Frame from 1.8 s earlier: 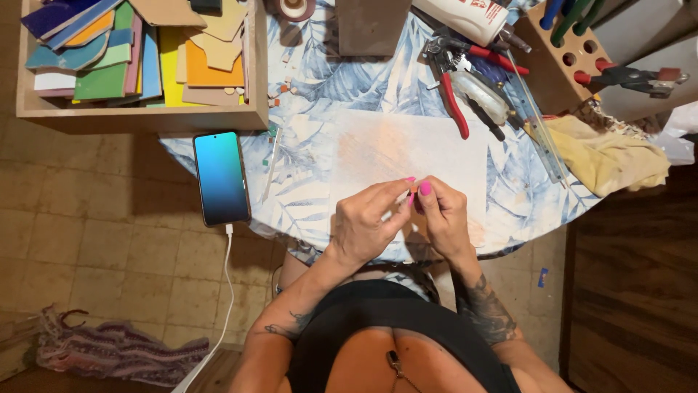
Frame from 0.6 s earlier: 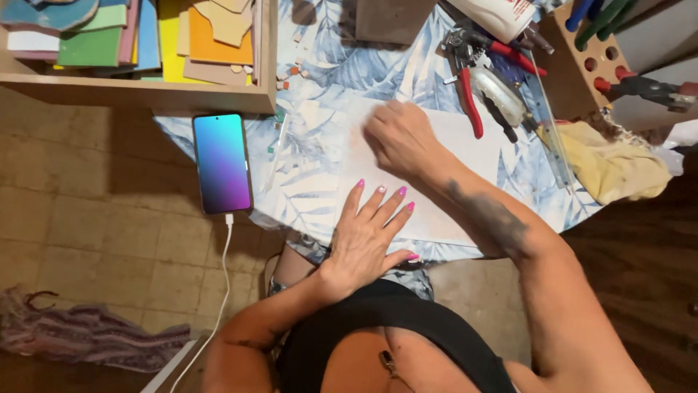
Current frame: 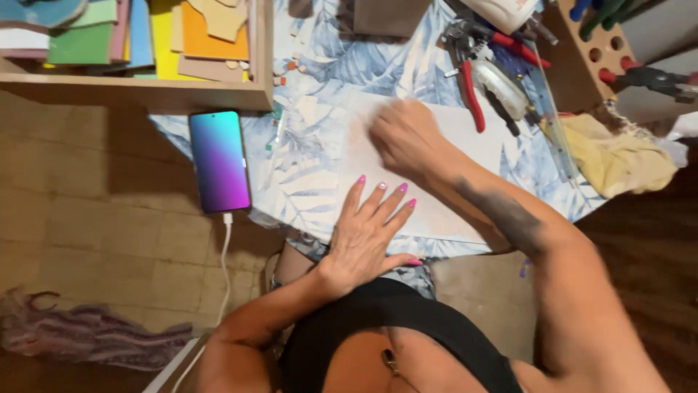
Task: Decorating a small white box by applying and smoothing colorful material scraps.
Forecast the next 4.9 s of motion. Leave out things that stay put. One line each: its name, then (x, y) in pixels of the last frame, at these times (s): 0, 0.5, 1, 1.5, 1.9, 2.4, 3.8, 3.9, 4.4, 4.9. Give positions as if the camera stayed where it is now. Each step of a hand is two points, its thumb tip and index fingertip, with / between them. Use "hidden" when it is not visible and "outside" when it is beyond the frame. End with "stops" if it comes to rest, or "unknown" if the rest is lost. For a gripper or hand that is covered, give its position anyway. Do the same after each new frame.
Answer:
small orange tile piece: hidden hidden (428, 185) (424, 183) (431, 167) outside outside stops
left hand: (420, 264)/(414, 204) (437, 240)/(426, 190) (421, 194)/(435, 168) (417, 194)/(430, 171) (415, 206)/(430, 163) (379, 165)/(381, 122) (374, 179)/(389, 154) (378, 178)/(391, 155) (344, 174)/(352, 152) (319, 150)/(314, 144)
right hand: (372, 135)/(380, 137) (466, 207)/(466, 211) (437, 179)/(424, 193) (430, 182)/(419, 193) (421, 174)/(444, 147) outside (279, 77)/(289, 70) (281, 83)/(285, 72) (294, 92)/(299, 75) (322, 121)/(333, 109)

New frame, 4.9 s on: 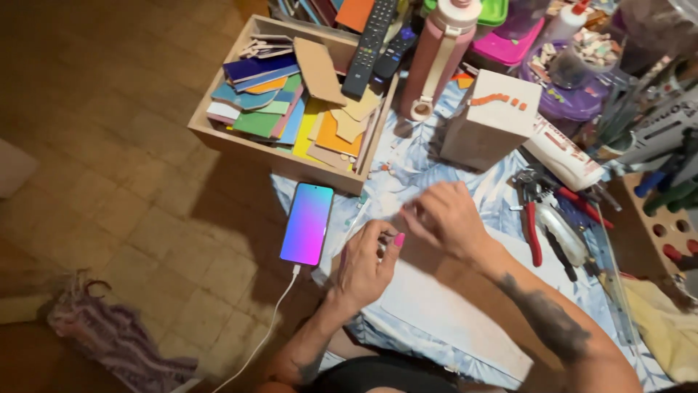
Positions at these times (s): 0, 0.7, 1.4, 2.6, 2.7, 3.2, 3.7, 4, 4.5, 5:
left hand: (400, 239)/(396, 233) (442, 266)/(427, 279) (458, 305)/(444, 309) (455, 367)/(462, 330) (452, 362)/(462, 327) (446, 370)/(460, 328) (479, 325)/(483, 296) (482, 298)/(499, 274) (479, 295)/(496, 284) (478, 295)/(489, 285)
right hand: (404, 217)/(415, 211) (449, 272)/(448, 280) (464, 306)/(457, 310) (436, 238)/(444, 244) (449, 259)/(458, 262) (430, 227)/(442, 233) (518, 302)/(519, 306) (494, 285)/(483, 296) (503, 276)/(488, 284) (495, 280)/(481, 291)

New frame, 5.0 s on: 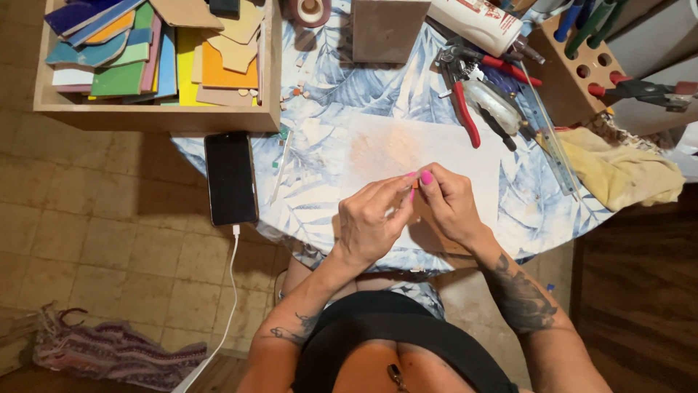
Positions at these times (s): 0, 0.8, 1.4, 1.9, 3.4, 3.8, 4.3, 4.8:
small orange tile piece: (416, 182) hidden hidden hidden (427, 212) (427, 215) (426, 220) (423, 219)
left hand: (409, 193)/(415, 179) (419, 264)/(412, 221) (418, 284)/(412, 221) (416, 284)/(410, 223) (420, 224)/(430, 203) (415, 223)/(426, 206) (420, 227)/(423, 214) (418, 231)/(419, 218)
right hand: (424, 172)/(416, 188) (447, 217)/(455, 218) (441, 217)/(443, 211) (377, 160)/(384, 159) (432, 207)/(424, 219) (435, 212)/(421, 220) (432, 214)/(424, 225) (428, 218)/(419, 235)

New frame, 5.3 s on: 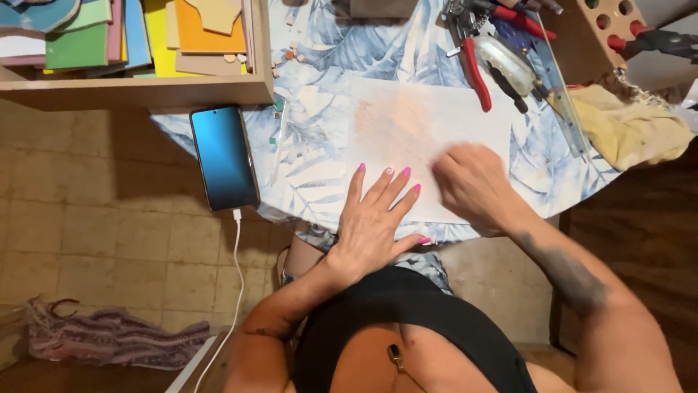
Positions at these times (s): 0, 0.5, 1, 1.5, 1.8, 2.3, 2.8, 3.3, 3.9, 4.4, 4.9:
left hand: (429, 236)/(418, 189) (431, 244)/(417, 188) (433, 182)/(437, 171) (428, 193)/(438, 176) (433, 197)/(434, 183) (429, 199)/(430, 185) (426, 199)/(430, 186) (422, 230)/(413, 192) (419, 243)/(410, 193) (418, 248)/(408, 193) (437, 208)/(444, 175)
right hand: (435, 168)/(445, 171) (489, 208)/(490, 203) (435, 181)/(423, 202) (441, 178)/(428, 196) (441, 178)/(433, 200) (439, 182)/(433, 208) (432, 187)/(425, 208) (455, 190)/(467, 190) (440, 178)/(451, 180) (369, 132)/(382, 133) (450, 184)/(446, 197)

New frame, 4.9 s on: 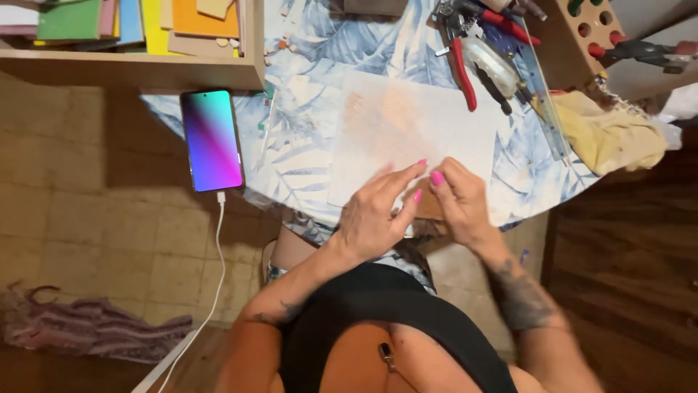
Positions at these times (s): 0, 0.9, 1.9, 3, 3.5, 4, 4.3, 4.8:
small orange tile piece: (428, 177) hidden outside outside outside hidden hidden hidden
small orange tile piece: hidden hidden hidden (326, 71) (367, 106) (375, 125) (383, 132) (388, 145)
left hand: (420, 197)/(427, 164) (398, 152)/(406, 117) (360, 114)/(372, 91) (323, 101)/(313, 65) (359, 117)/(362, 102) (366, 138)/(367, 112) (376, 144)/(376, 129) (384, 156)/(389, 138)
right hand: (435, 176)/(431, 190) (448, 104)/(442, 110) outside (328, 64)/(332, 73) (372, 109)/(365, 116) (382, 126)/(375, 129) (389, 132)/(383, 137) (390, 141)/(385, 166)

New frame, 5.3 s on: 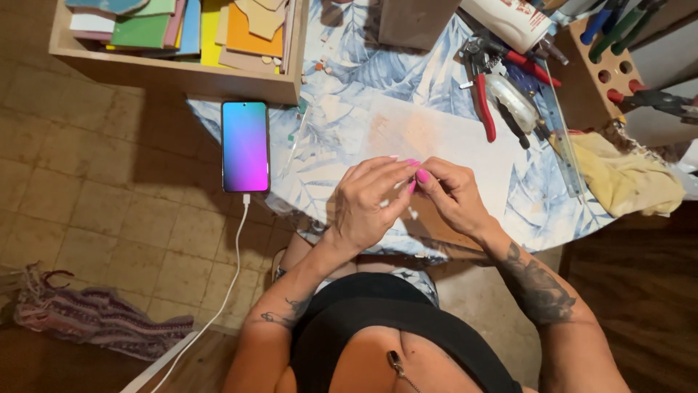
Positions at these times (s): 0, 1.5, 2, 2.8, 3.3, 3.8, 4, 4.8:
small orange tile piece: (416, 176) hidden hidden (444, 195) (450, 190) (443, 197) (442, 196) (437, 200)
left hand: (411, 186)/(417, 169) (414, 268)/(418, 211) (415, 264)/(419, 211) (432, 204)/(448, 184) (431, 203)/(447, 190) (434, 206)/(439, 194) (433, 204)/(436, 195) (432, 210)/(433, 197)
right hand: (417, 171)/(411, 189) (438, 197)/(446, 199) (394, 151)/(404, 151) (447, 194)/(438, 210) (457, 184)/(445, 201) (451, 190)/(440, 202) (447, 193)/(433, 207) (438, 198)/(430, 217)

